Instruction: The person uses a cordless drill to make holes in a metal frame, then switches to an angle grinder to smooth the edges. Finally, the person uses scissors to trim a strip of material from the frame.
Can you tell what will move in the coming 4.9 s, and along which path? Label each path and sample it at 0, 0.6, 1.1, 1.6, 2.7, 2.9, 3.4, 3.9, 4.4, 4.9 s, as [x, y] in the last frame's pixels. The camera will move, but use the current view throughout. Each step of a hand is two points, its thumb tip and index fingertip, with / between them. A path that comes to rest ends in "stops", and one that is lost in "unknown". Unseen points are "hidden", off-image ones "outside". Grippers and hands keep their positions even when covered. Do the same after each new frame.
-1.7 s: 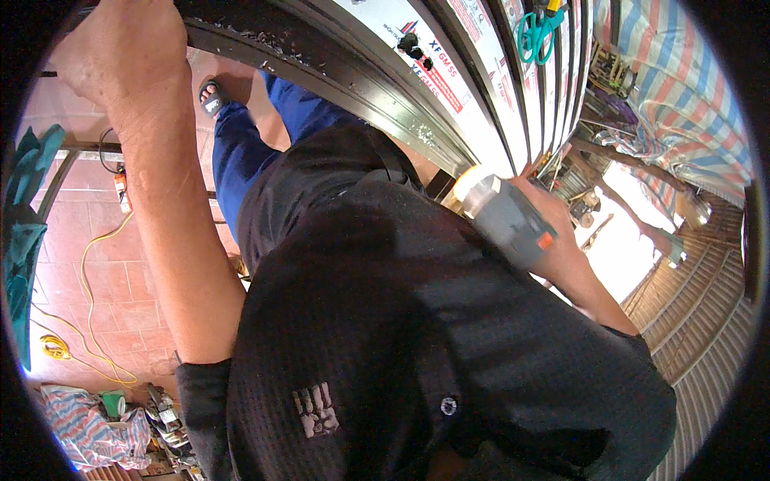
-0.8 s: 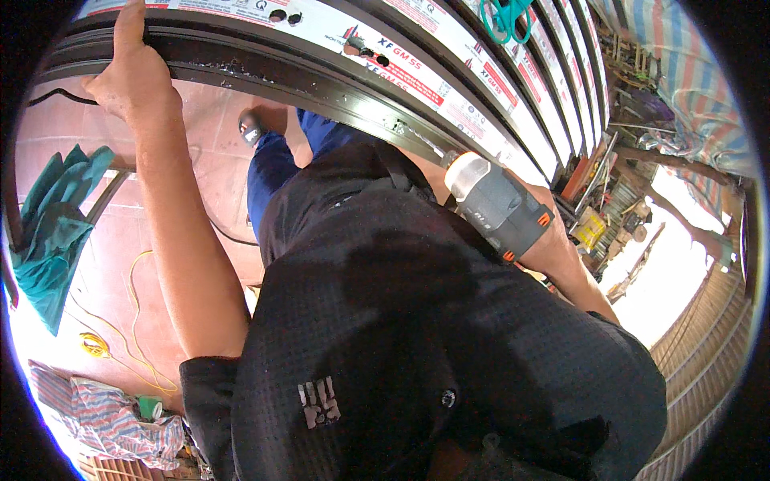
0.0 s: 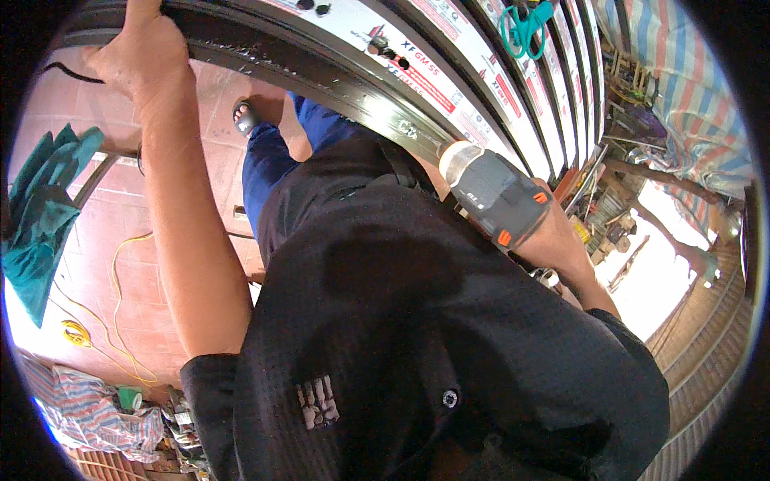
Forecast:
grey and orange cordless drill: [496, 196] [472, 189] [492, 188] [481, 211] [452, 181] [438, 179] [561, 160] [557, 63] [575, 104] [573, 116]
long dark metal frame bar: [337, 78] [326, 86] [334, 90] [339, 80] [331, 76] [322, 70] [313, 65] [288, 57] stops
right hand: [484, 229]/[482, 179] [465, 206]/[470, 168] [471, 227]/[478, 178] [463, 246]/[480, 196] [454, 220]/[461, 180] [443, 218]/[451, 181] [539, 180]/[553, 147] [557, 78]/[567, 64] [555, 81]/[567, 74] [506, 165]/[523, 155]

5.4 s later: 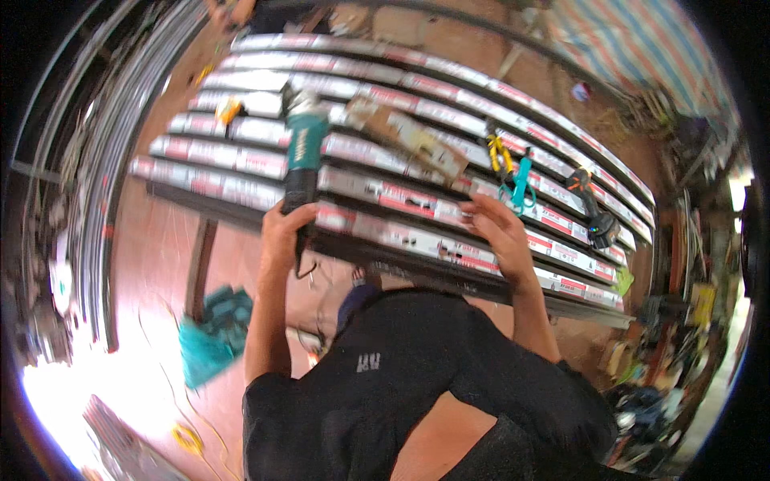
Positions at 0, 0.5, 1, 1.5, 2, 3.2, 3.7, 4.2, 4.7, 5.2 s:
teal angle grinder: [303, 149] [508, 232] [581, 251] [602, 292] [565, 404] [571, 377] [584, 367] [600, 411] [607, 402] [623, 350]
long dark metal frame bar: [403, 261] [403, 261] [403, 261] [417, 267] [425, 301] hidden [229, 321] [361, 231] [395, 297] [407, 263]
left hand: [312, 206]/[310, 205] [497, 309]/[474, 264] [544, 307]/[546, 265] [401, 290]/[405, 255] [384, 322]/[406, 269] unknown
right hand: [478, 221]/[472, 198] [510, 218]/[484, 213] [599, 243]/[575, 218] [620, 297]/[608, 265] [585, 413]/[589, 383] [587, 381]/[585, 356] [590, 375]/[588, 346] [607, 423]/[621, 391] [616, 413]/[627, 381] [636, 363]/[637, 322]

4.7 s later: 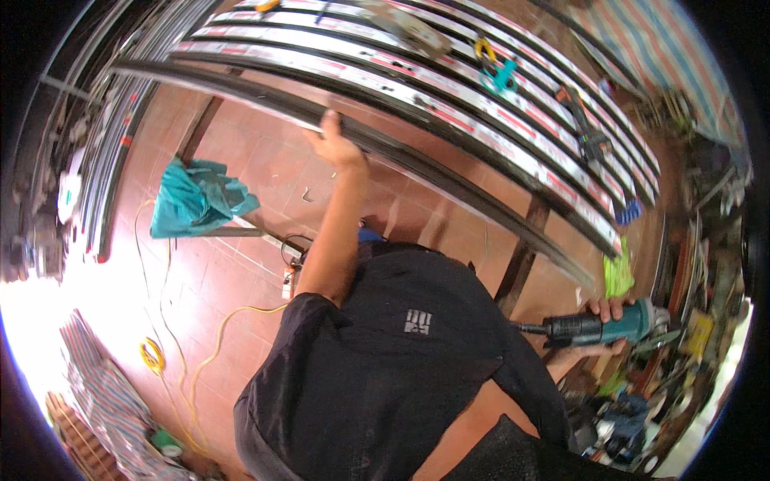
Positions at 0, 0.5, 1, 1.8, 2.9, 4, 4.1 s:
teal angle grinder: [608, 326] [623, 231] [444, 56] [536, 77] [420, 104] [389, 87] [381, 84]
long dark metal frame bar: [367, 139] [385, 121] [368, 116] [368, 116] [373, 117] stops
left hand: [331, 111]/[308, 105] [387, 110]/[368, 120] [404, 144]/[401, 76] [329, 100]/[305, 107] [275, 87]/[297, 81] [271, 79]/[304, 75] [272, 80]/[305, 77]
right hand: [620, 344]/[632, 301] [643, 238]/[635, 191] [478, 44]/[450, 27] [533, 65]/[520, 60] [426, 123]/[434, 98] [394, 106]/[401, 82] [385, 103]/[393, 80]

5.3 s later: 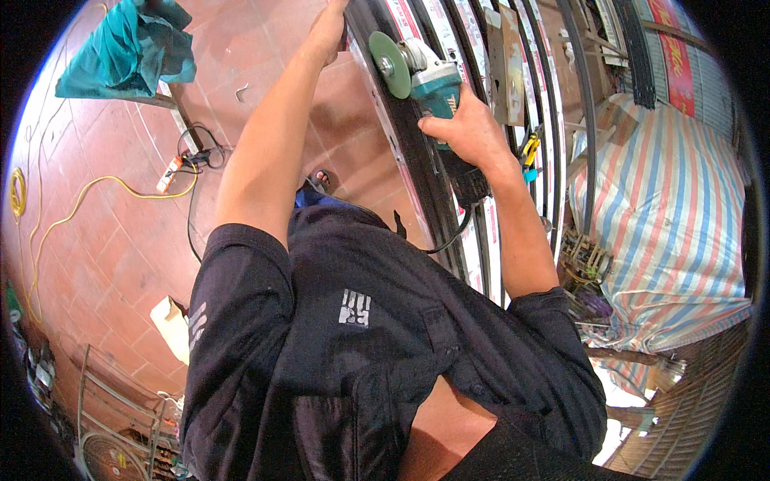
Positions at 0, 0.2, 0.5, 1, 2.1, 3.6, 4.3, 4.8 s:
teal angle grinder: [438, 96] [447, 114] [454, 152] [459, 179] [457, 173] [449, 155] [450, 155] [449, 148]
long dark metal frame bar: [397, 114] [402, 128] [406, 150] [401, 153] [397, 139] [387, 110] [390, 107] [386, 102]
right hand: [427, 123]/[451, 95] [435, 143]/[459, 112] [442, 176]/[465, 150] [447, 203]/[473, 178] [447, 199]/[470, 172] [442, 180]/[462, 154] stops

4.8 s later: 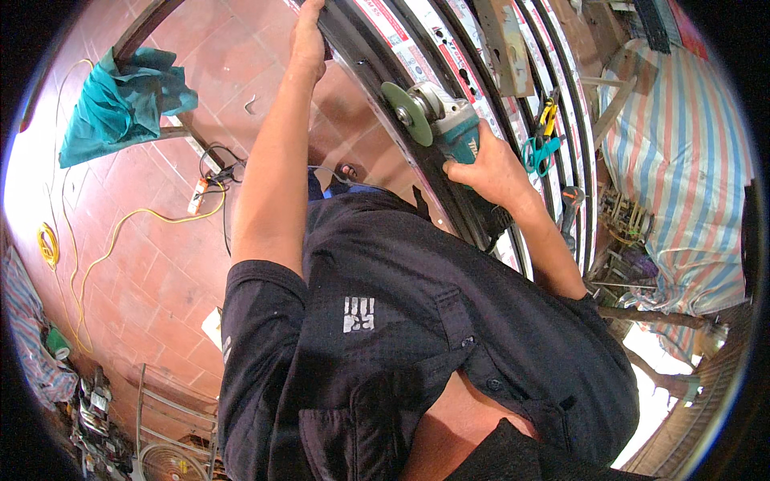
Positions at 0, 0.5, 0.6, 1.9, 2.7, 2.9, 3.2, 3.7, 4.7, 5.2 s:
teal angle grinder: [456, 135] [454, 130] [453, 129] [441, 114] [438, 105] [435, 100] [435, 99] [457, 95] [516, 181] [493, 138]
long dark metal frame bar: [383, 96] [378, 89] [377, 87] [371, 89] [370, 88] [372, 90] [372, 92] [382, 99] [367, 117] [366, 101]
left hand: outside outside/[337, 4] outside/[337, 5] outside/[338, 5] outside/[338, 4] outside/[339, 7] outside/[339, 7] [299, 1]/[340, 14] outside outside
right hand: [451, 166]/[472, 131] [449, 161]/[469, 125] [448, 159]/[468, 123] [440, 145]/[459, 108] [433, 135]/[455, 106] [433, 132]/[453, 99] [434, 132]/[451, 91] [442, 125]/[461, 90] [502, 201]/[516, 160] [476, 164]/[496, 126]

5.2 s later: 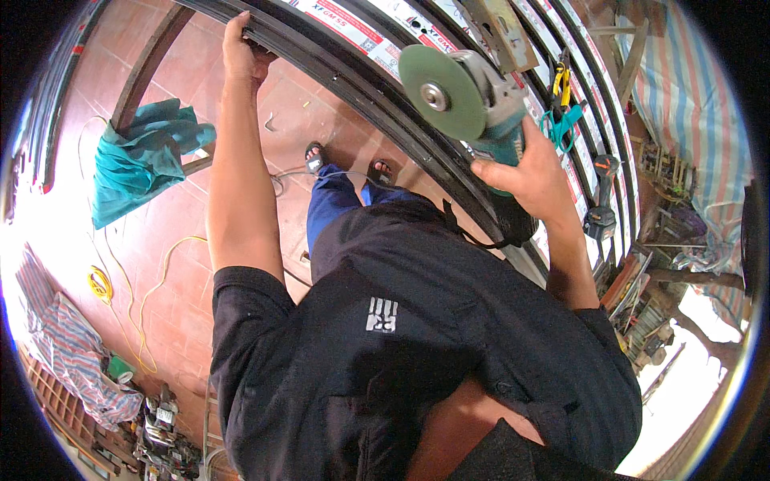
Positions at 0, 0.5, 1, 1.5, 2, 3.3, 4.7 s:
teal angle grinder: [493, 130] [432, 106] [422, 96] [421, 93] [434, 95] [487, 172] [495, 154]
long dark metal frame bar: [367, 108] [357, 98] [358, 92] [360, 90] [359, 91] [374, 111] [373, 116]
right hand: [478, 164]/[496, 114] [431, 138]/[447, 94] [425, 128]/[437, 84] [427, 126]/[439, 82] [427, 128]/[451, 82] [484, 206]/[502, 162] [480, 183]/[499, 134]

